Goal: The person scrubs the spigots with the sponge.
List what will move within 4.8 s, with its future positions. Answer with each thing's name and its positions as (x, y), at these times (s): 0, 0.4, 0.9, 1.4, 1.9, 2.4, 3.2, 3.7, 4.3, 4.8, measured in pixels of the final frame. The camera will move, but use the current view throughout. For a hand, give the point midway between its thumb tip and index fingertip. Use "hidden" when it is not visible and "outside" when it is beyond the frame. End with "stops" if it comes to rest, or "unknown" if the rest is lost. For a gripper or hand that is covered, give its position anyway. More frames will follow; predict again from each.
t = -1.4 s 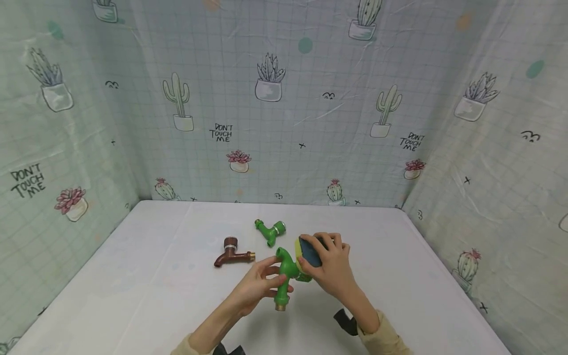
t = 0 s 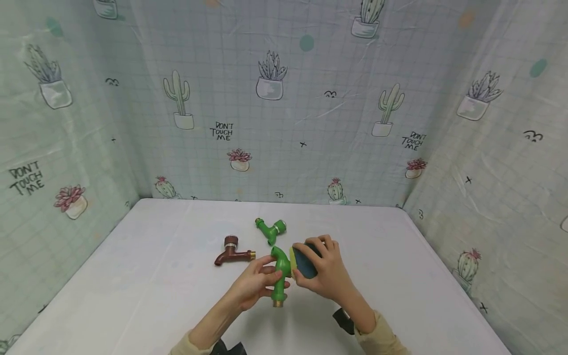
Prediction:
green spigot: (282, 269) (277, 266) (280, 263) (285, 262) (285, 267) (286, 283) (274, 266) (274, 270) (276, 270) (287, 269)
yellow and blue sponge: (304, 260) (300, 268) (309, 276) (319, 259) (307, 262) (304, 259) (303, 288) (299, 277) (312, 269) (321, 255)
left hand: (282, 265) (275, 261) (270, 254) (282, 259) (284, 263) (288, 268) (271, 254) (271, 256) (274, 254) (286, 272)
right hand: (291, 258) (287, 265) (298, 276) (312, 254) (298, 256) (293, 257) (288, 287) (286, 277) (302, 267) (312, 251)

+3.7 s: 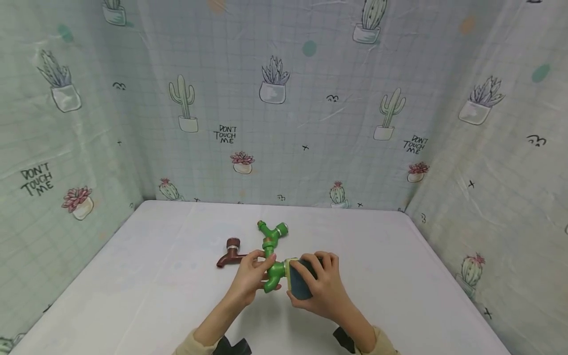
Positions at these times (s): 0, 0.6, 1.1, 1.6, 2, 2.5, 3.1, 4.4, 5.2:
green spigot: (275, 271) (278, 271) (288, 270) (290, 268) (283, 264) (284, 271) (287, 283) (268, 272) (236, 282)
yellow and blue sponge: (300, 278) (313, 270) (322, 256) (315, 252) (307, 267) (315, 269) (311, 267) (328, 260) (326, 264)
left hand: (273, 257) (275, 255) (287, 273) (289, 270) (282, 256) (285, 265) (293, 278) (264, 267) (234, 267)
right hand: (287, 278) (303, 268) (313, 252) (304, 250) (296, 263) (307, 265) (300, 262) (318, 255) (316, 259)

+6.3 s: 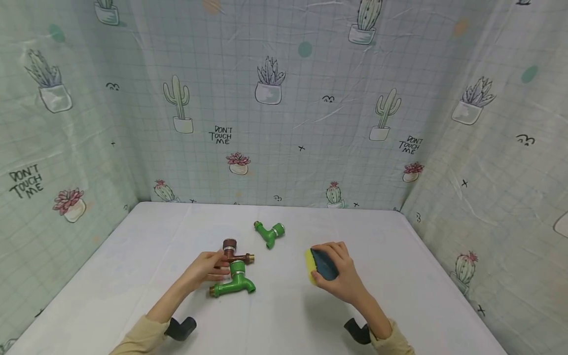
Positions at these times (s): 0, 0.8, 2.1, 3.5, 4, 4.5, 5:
green spigot: (269, 235) (274, 235) (288, 239) (279, 275) (279, 275) (280, 259) (283, 277)
yellow and blue sponge: (320, 265) (333, 269) (333, 266) (299, 260) (298, 269) (286, 278) (306, 252)
left hand: (223, 257) (273, 227) (290, 243) (271, 255) (271, 257) (269, 252) (273, 259)
right hand: (311, 262) (323, 266) (324, 261) (286, 258) (284, 269) (273, 274) (293, 246)

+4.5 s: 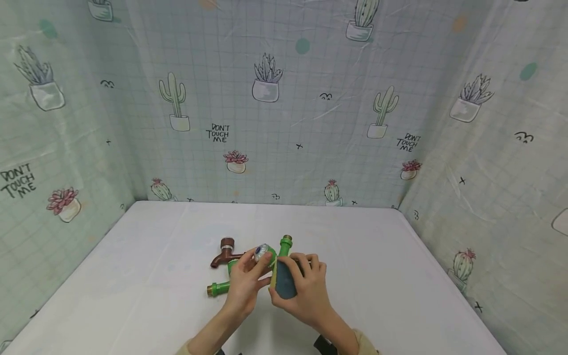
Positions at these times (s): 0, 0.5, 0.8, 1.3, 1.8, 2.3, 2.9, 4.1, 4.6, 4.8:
green spigot: (278, 259) (281, 278) (278, 274) (275, 273) (276, 267) (274, 272) (271, 266) (267, 273) (265, 270) (268, 274)
yellow and blue sponge: (284, 278) (304, 251) (297, 262) (295, 262) (296, 267) (304, 268) (296, 273) (313, 264) (320, 270) (312, 263)
right hand: (271, 274) (291, 246) (288, 256) (285, 259) (285, 265) (289, 269) (284, 278) (302, 269) (308, 276) (304, 270)

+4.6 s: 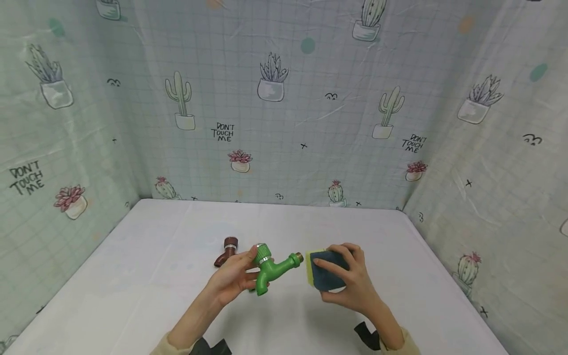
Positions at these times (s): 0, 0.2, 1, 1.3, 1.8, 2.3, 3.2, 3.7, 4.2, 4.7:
green spigot: (270, 270) (273, 274) (281, 258) (281, 260) (282, 264) (284, 264) (288, 272) (287, 283) (282, 279) (283, 274)
yellow and blue sponge: (326, 270) (318, 263) (298, 273) (302, 284) (305, 281) (310, 276) (314, 280) (311, 277) (300, 288) (305, 277)
left hand: (261, 252) (265, 255) (272, 254) (265, 247) (269, 250) (267, 251) (278, 254) (280, 269) (279, 262) (277, 256)
right hand: (313, 276) (309, 270) (285, 273) (288, 288) (292, 283) (300, 279) (305, 281) (301, 287) (290, 303) (296, 286)

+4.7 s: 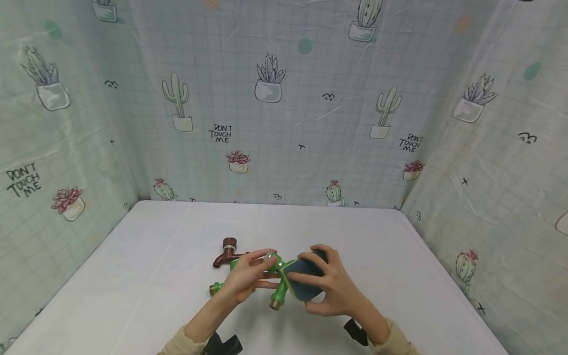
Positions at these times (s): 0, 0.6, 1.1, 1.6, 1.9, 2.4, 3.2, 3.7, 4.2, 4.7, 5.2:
green spigot: (281, 274) (286, 272) (282, 269) (283, 269) (283, 265) (282, 270) (283, 269) (285, 264) (281, 274) (284, 260) (288, 258)
yellow and blue sponge: (304, 276) (318, 257) (322, 254) (308, 259) (311, 273) (308, 260) (310, 258) (299, 282) (303, 276) (291, 288) (296, 289)
right hand: (294, 286) (304, 265) (311, 257) (298, 264) (300, 282) (299, 265) (300, 264) (289, 296) (293, 288) (281, 300) (288, 298)

